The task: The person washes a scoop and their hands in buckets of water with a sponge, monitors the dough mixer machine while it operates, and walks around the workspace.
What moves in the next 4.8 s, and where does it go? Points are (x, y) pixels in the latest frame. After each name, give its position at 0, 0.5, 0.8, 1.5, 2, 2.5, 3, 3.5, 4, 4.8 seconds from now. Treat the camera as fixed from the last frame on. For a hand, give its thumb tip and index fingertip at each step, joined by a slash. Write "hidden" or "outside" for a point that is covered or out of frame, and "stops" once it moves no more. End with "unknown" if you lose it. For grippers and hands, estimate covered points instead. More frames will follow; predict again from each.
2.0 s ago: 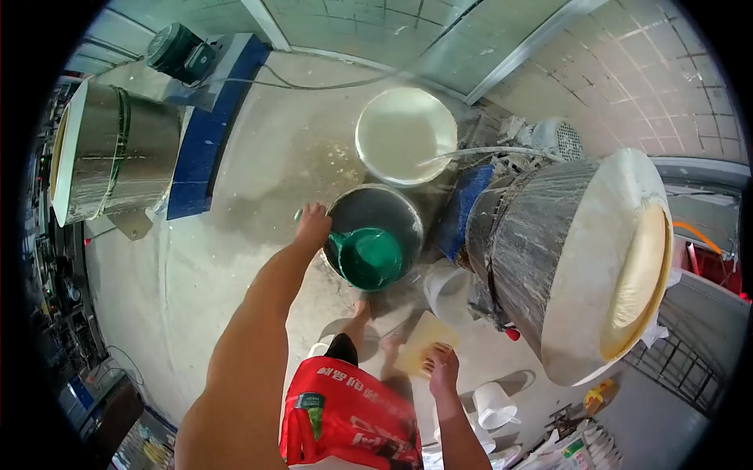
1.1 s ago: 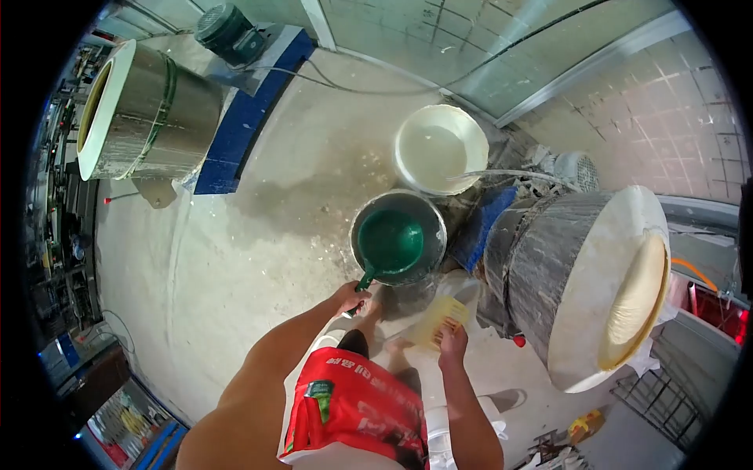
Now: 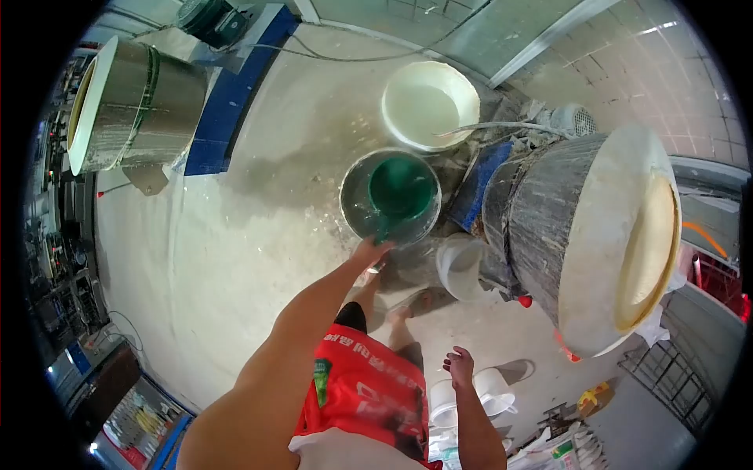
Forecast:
left hand: (392, 245)/(388, 244) (348, 287)/(348, 283) (322, 349)/(321, 341) (354, 409)/(353, 402) (365, 408)/(364, 401) (362, 412)/(360, 404) (356, 414)/(356, 407) (361, 417)/(359, 409) (360, 414)/(359, 407) (356, 419)/(355, 412)
right hand: (451, 356)/(454, 348) (483, 377)/(487, 368) (511, 363)/(513, 356) (527, 362)/(527, 358) (525, 369)/(524, 367) (533, 376)/(531, 376) (528, 369)/(527, 372) (534, 378)/(531, 381) stops

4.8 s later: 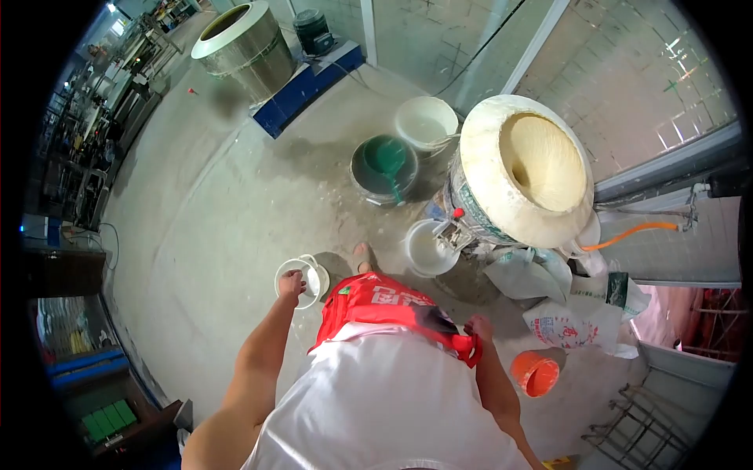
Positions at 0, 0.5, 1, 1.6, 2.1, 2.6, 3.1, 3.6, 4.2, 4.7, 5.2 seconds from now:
green plastic scoop with handle: (385, 157) (385, 157) (385, 157) (385, 157) (385, 157) (385, 153) (379, 149) (390, 159) (389, 152) (361, 166) (293, 267)
left hand: (299, 273)/(301, 272) (297, 275)/(298, 274) (296, 274)/(298, 273) (294, 282)/(295, 280) (330, 241)/(331, 240) (397, 181)/(386, 180) (385, 167)/(384, 173) (388, 177)/(381, 181) (389, 180)/(387, 181) (370, 209)/(369, 208) (321, 310)/(320, 308)
right hand: (473, 318)/(470, 317) (470, 316)/(470, 316) (469, 319)/(468, 317) (465, 322)/(465, 318) (456, 320)/(456, 318) (433, 377)/(428, 381) (421, 363)/(423, 361) (422, 365)/(423, 362) (433, 347)/(431, 346) (400, 189)/(402, 181) (306, 266)/(302, 251)

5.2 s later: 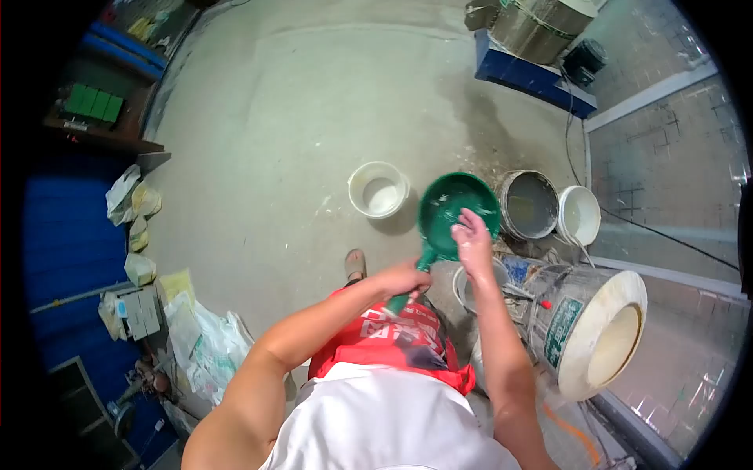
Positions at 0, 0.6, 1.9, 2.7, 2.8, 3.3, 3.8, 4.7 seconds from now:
green plastic scoop with handle: (454, 219) (429, 267) (497, 373) outside outside outside outside outside
left hand: (432, 280)/(431, 276) (374, 297)/(378, 288) (440, 380)/(445, 373) outside outside outside outside outside
right hand: (457, 228)/(465, 211) (423, 256)/(436, 251) (492, 367)/(506, 360) outside outside outside outside outside

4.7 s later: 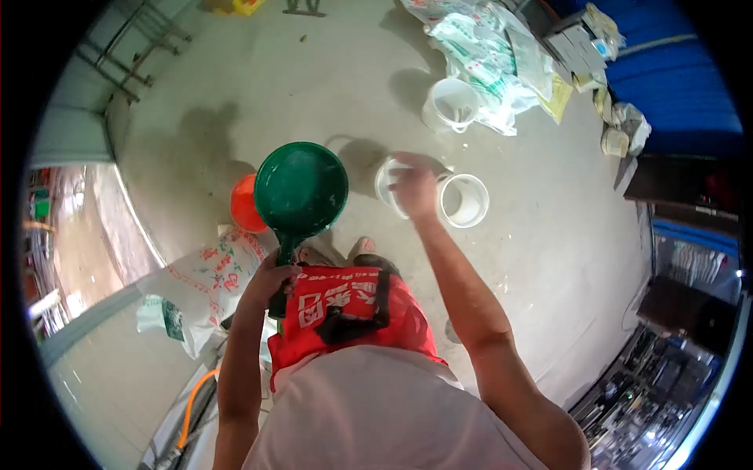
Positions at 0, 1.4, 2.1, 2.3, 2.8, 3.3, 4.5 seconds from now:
green plastic scoop with handle: (300, 193) (433, 47) (443, 9) outside outside (480, 46) (484, 405)
left hand: (297, 270)/(293, 261) (386, 58)/(387, 55) (411, 2)/(410, 1) outside outside (428, 14)/(435, 17) (481, 384)/(482, 383)
right hand: (398, 181)/(396, 159) (496, 77)/(496, 67) (511, 9)/(510, 3) (514, 31)/(514, 25) outside (478, 52)/(492, 49) (327, 340)/(326, 336)

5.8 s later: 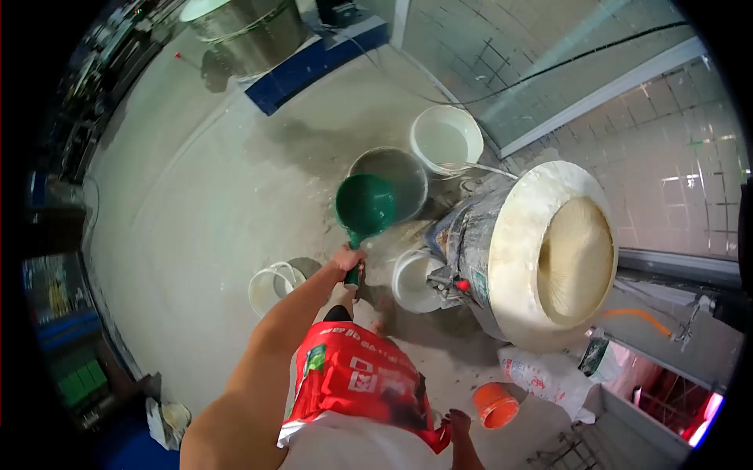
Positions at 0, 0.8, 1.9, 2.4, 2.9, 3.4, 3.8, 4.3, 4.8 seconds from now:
green plastic scoop with handle: (365, 208) (383, 173) (395, 182) stops
left hand: (366, 255)/(363, 255) (373, 212)/(367, 204) (312, 287)/(311, 281) (284, 362)/(284, 358) (295, 350)/(295, 343) (285, 362)/(283, 356) (287, 364)/(287, 359) (283, 363)/(284, 358) (284, 358)/(286, 356)
right hand: (453, 411)/(449, 413) (410, 410)/(409, 405) (470, 373)/(469, 369) (465, 394)/(467, 389) (470, 402)/(470, 394) (459, 404)/(457, 400) (466, 403)/(465, 397) (465, 401)/(464, 395) (462, 410)/(463, 409)

